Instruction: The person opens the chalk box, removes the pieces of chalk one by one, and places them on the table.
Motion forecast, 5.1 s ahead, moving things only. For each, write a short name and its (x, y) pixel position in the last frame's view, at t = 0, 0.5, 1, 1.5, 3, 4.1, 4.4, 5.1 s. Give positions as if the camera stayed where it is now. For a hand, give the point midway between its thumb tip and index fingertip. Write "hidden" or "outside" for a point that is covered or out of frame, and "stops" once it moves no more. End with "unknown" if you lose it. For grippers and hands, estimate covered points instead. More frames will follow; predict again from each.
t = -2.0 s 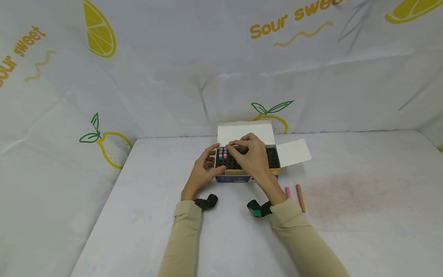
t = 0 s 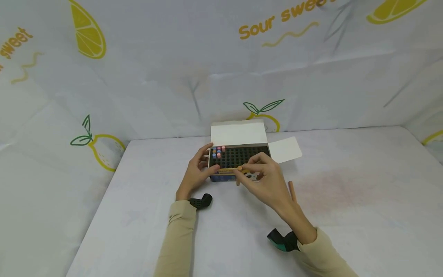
brown chalk stick: (239, 176) (250, 180) (273, 184) (294, 193) stops
right hand: (242, 173) (254, 176) (278, 179) (299, 187) (300, 186) (301, 187) (300, 186) (286, 185)

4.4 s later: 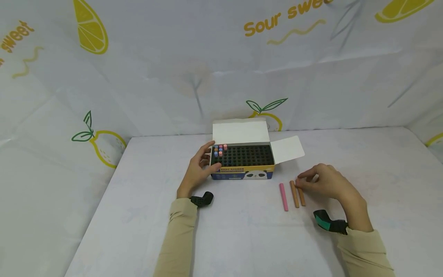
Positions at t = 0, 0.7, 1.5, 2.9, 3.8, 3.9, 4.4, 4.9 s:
right hand: (302, 185) (288, 185) (267, 187) (231, 149) (230, 148) (230, 147) (229, 143) (230, 140)

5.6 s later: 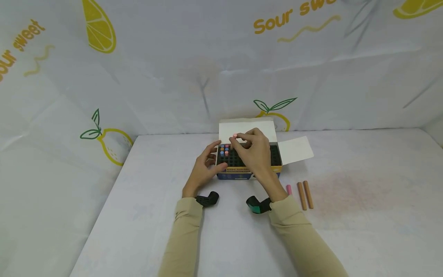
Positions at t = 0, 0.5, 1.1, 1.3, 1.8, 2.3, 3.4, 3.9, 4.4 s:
light pink chalk stick: (234, 142) (237, 146) (240, 156) (241, 159) (242, 167) (245, 173) (278, 179) (307, 188) (319, 198)
right hand: (238, 138) (242, 141) (244, 150) (245, 153) (245, 163) (249, 168) (280, 177) (310, 186) (323, 197)

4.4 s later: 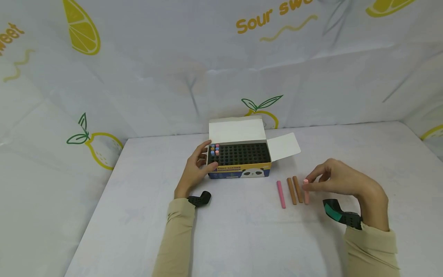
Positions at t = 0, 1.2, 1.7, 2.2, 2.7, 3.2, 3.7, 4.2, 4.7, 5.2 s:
right hand: (311, 190) (306, 183) (306, 183) (306, 184) (303, 182) (297, 180) (283, 182) (269, 185) (255, 178) (240, 170)

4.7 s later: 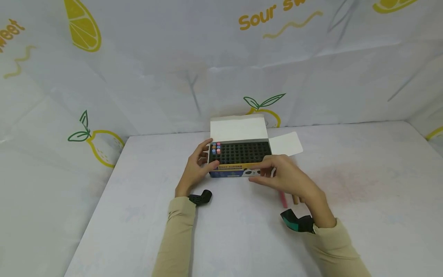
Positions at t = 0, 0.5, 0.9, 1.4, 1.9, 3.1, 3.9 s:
right hand: (257, 177) (241, 169) (235, 163) (228, 152) (224, 151) (220, 144) (228, 144)

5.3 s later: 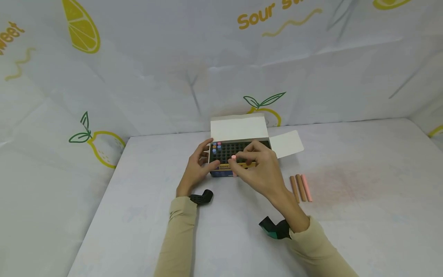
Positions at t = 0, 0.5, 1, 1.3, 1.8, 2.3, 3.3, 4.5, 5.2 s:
light pink chalk stick: (234, 166) (241, 169) (256, 169) (263, 170) (281, 173) (305, 183) (316, 188) (313, 187) (312, 188)
right hand: (238, 161) (244, 164) (261, 162) (266, 164) (283, 170) (309, 179) (319, 182) (314, 181) (311, 179)

